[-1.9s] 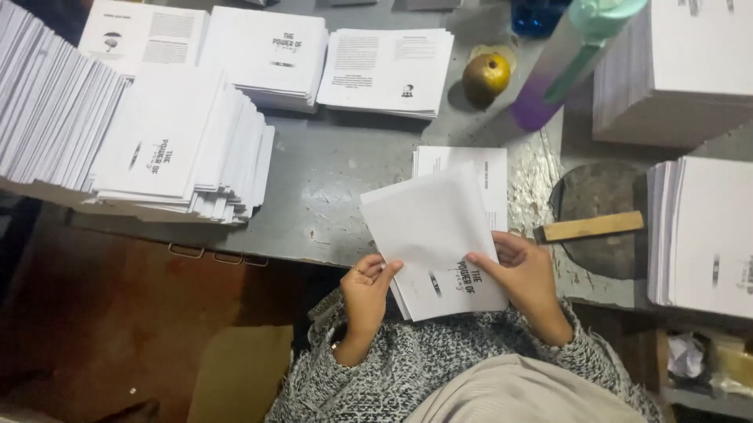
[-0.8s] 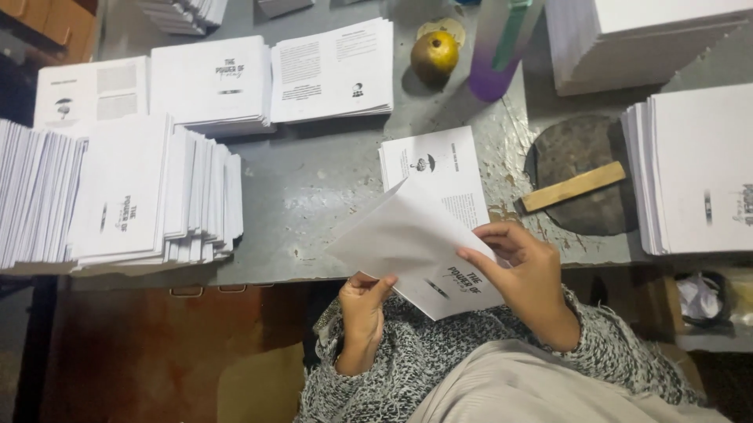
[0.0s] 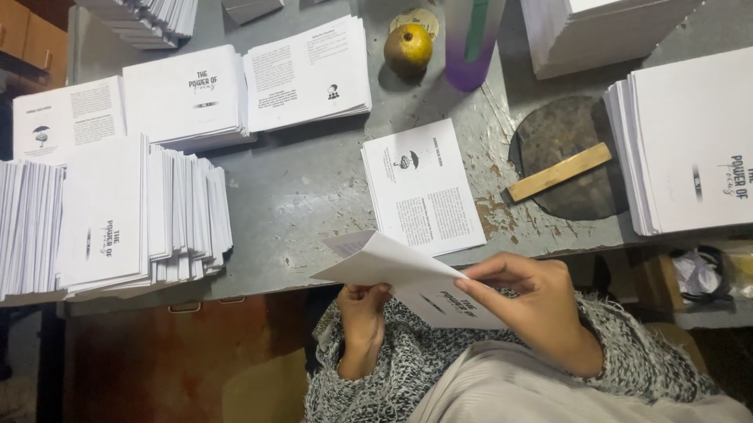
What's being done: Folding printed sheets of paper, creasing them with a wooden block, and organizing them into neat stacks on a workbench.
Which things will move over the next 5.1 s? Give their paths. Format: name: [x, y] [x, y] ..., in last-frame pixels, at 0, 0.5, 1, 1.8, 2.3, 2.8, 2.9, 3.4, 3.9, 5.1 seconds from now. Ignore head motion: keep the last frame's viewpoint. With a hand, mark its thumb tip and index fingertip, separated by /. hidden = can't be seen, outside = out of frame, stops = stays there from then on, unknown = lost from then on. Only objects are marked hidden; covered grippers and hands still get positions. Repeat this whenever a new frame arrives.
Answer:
wooden block: [559, 172] [559, 172] [559, 172] [559, 172] [559, 172] [559, 172] [559, 172] [559, 172] [552, 178] [483, 197]
folded sheets with title page: [407, 280] [404, 283] [405, 277] [415, 218] [405, 200] [401, 195] stops
left hand: [390, 287]/[385, 286] [390, 288]/[383, 285] [388, 288]/[382, 288] [379, 228]/[369, 222] [367, 202]/[348, 193] [423, 213]/[421, 199] [426, 217]/[438, 200] [434, 220]/[439, 201] [428, 214]/[431, 191] [425, 221]/[406, 176]
right hand: [461, 284]/[462, 277] [465, 295]/[461, 284] [466, 287]/[462, 272] [454, 200]/[458, 193] [448, 189]/[450, 182] [442, 190]/[447, 183] [445, 186]/[447, 181] [444, 182]/[443, 181] [518, 203]/[499, 160] [465, 217]/[446, 197]

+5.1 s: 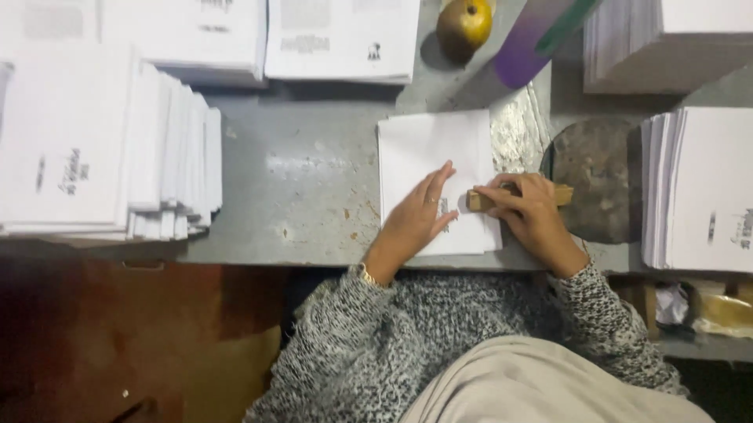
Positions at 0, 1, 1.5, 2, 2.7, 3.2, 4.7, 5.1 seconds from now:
wooden block: [520, 197] [579, 131] stops
folded sheets with title page: [435, 179] [432, 212] [405, 247] [451, 229] [470, 209] [719, 190] [543, 205] [475, 222]
left hand: [455, 212]/[450, 160] [365, 233]/[379, 272] [377, 279]/[371, 256] [411, 251]/[385, 220] [443, 262]/[433, 267] [431, 255]/[444, 248] [427, 288]/[458, 228] [424, 252]/[440, 279]
right hand: [489, 214]/[477, 190] [454, 215]/[472, 177] [448, 250]/[461, 200] [500, 240]/[497, 210] [540, 231]/[536, 224] outside [618, 223]/[627, 189] [527, 223]/[537, 193]

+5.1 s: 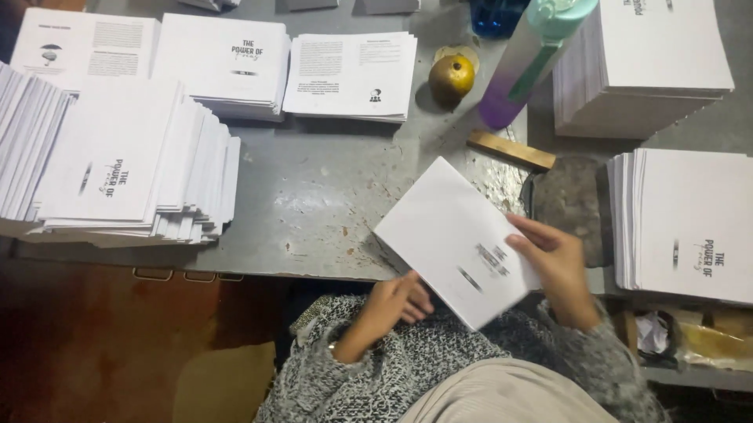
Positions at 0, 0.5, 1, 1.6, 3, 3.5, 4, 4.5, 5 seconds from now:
folded sheets with title page: [456, 242] [432, 243] [432, 246] [432, 245] [435, 254] [435, 256] [437, 255] [434, 237] [434, 216]
left hand: [412, 270]/[426, 298] [421, 277]/[411, 263] [420, 277]/[407, 261] [418, 276]/[407, 260] [411, 267]/[416, 264] [411, 269]/[414, 264] [408, 271]/[411, 264] [387, 239]/[389, 242] [305, 231]/[289, 219]
right hand: [500, 241]/[509, 216] [479, 236]/[482, 222] [477, 241]/[481, 227] [472, 245]/[471, 238] [476, 237]/[483, 232] [480, 247]/[485, 236] [484, 235]/[485, 231] [475, 223]/[477, 220] [479, 218]/[479, 215]

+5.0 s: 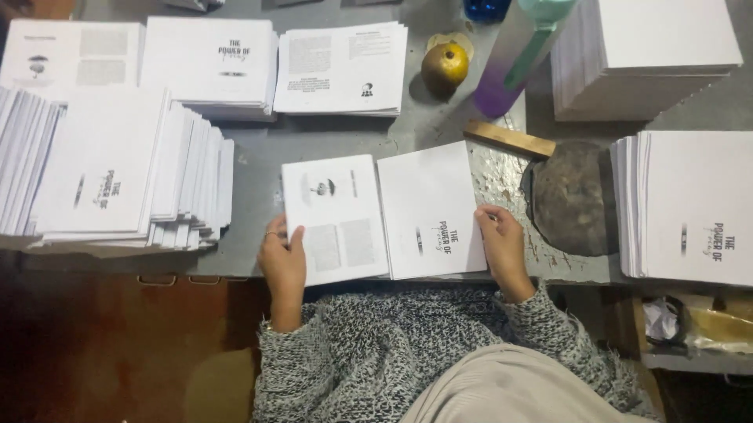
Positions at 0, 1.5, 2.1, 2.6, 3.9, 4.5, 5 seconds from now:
wooden block: [509, 139] [506, 138] [518, 196] [505, 196] [496, 175] [494, 141] [494, 141]
folded sheets with title page: [433, 210] [419, 210] [417, 213] [418, 211] [420, 221] [419, 224] [439, 182]
folded sheets with umbrella picture: [335, 219] [320, 221] [320, 221] [320, 221] [320, 221] [320, 221] [330, 227]
left hand: [303, 230]/[287, 219] [464, 229]/[465, 204] [454, 224]/[452, 179] [452, 222]/[444, 176] [469, 248]/[437, 183] [355, 234]/[353, 224] [309, 276]/[318, 290]
right hand: [479, 212]/[478, 208] [496, 158]/[493, 137] [493, 211]/[482, 191] [477, 211]/[467, 198] [466, 180]/[458, 161] [432, 306]/[418, 237] [443, 240]/[463, 217]

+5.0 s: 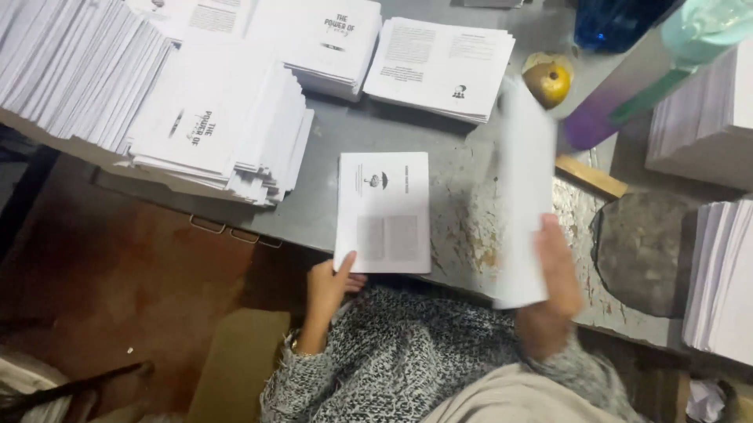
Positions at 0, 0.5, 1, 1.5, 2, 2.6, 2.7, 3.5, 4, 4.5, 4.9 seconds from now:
folded sheets with title page: [525, 194] [421, 244] [465, 242] [525, 226] [478, 264] [475, 263] [486, 263] [481, 264] [482, 263] [695, 289] [485, 262]
folded sheets with umbrella picture: [384, 211] [466, 200] [508, 197] [461, 253] [512, 208] [504, 207] [507, 200] [509, 208] [511, 206] [499, 254] [487, 258]
left hand: [355, 254]/[358, 269] [391, 286]/[398, 274] [452, 281]/[441, 281] [448, 272]/[461, 294] [473, 285]/[473, 301] [465, 283]/[470, 302] [461, 280]/[468, 300] [470, 286]/[469, 307] [462, 287]/[468, 304] [471, 291]/[463, 312] [469, 301]/[463, 316]
right hand: [511, 253]/[544, 235] [437, 299]/[431, 270] [492, 270]/[518, 234] [574, 241]/[590, 226] [518, 256]/[525, 258] [520, 259]/[530, 256] [534, 263]/[547, 250] [525, 261]/[541, 242] [531, 266]/[543, 259] [640, 223]/[632, 253] [528, 261]/[541, 251]

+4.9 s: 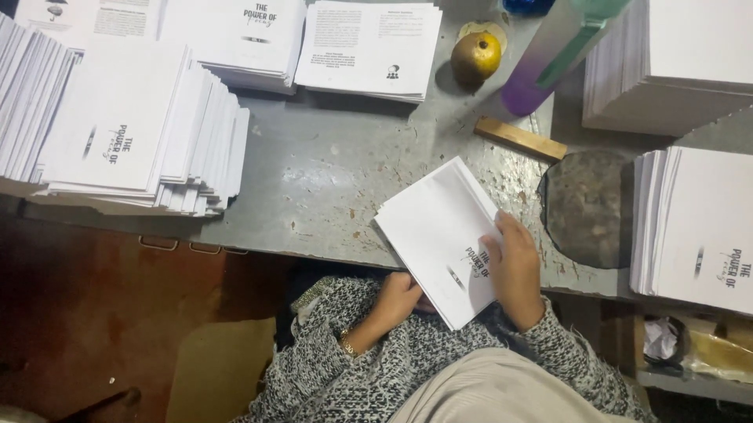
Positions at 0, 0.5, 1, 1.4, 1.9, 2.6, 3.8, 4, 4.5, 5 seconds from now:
folded sheets with title page: [445, 244] [528, 209] [446, 237] [469, 217] [479, 243] [571, 222] hidden hidden hidden hidden
folded printed booklet: [113, 118] [113, 118] [113, 118] [113, 118] [113, 118] [113, 118] [113, 118] [113, 118] [123, 133] [84, 137]
left hand: [435, 285]/[431, 300] [430, 278]/[430, 294] [418, 267]/[415, 283] [429, 278]/[414, 287] [435, 249]/[431, 240] [466, 275]/[477, 268] [214, 233]/[221, 224] [63, 212]/[57, 200] [173, 154]/[157, 159] [95, 210]/[94, 208]
right hand: [484, 237]/[496, 226] [571, 230]/[583, 219] [482, 236]/[498, 211] [497, 225]/[511, 200] [532, 255]/[524, 222] [649, 250]/[661, 236] [459, 249]/[457, 221] [440, 258]/[439, 225] [448, 255]/[449, 218] [456, 250]/[454, 223]

